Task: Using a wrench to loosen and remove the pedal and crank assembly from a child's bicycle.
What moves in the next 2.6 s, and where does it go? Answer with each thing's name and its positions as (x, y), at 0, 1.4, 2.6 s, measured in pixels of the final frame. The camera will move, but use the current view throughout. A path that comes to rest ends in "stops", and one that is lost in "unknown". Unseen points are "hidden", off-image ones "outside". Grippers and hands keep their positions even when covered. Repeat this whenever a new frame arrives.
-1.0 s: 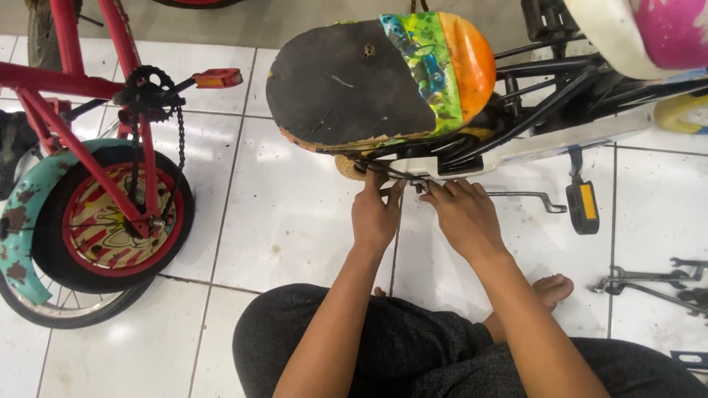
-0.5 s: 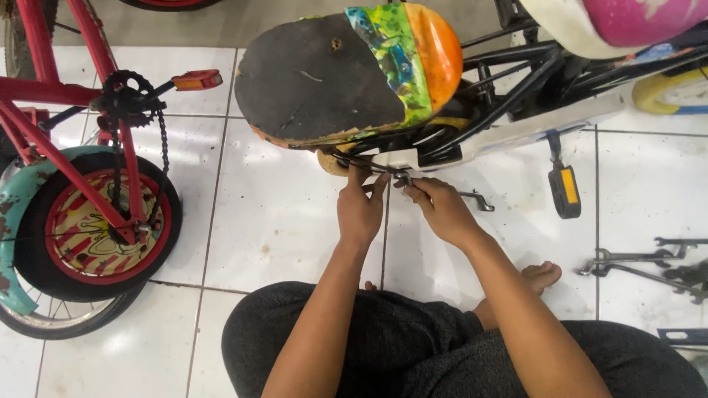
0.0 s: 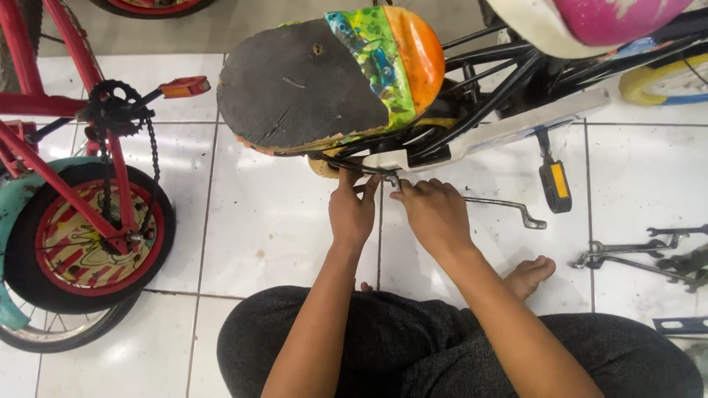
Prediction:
metal offset ring wrench: (470, 199) (437, 199) (434, 200)

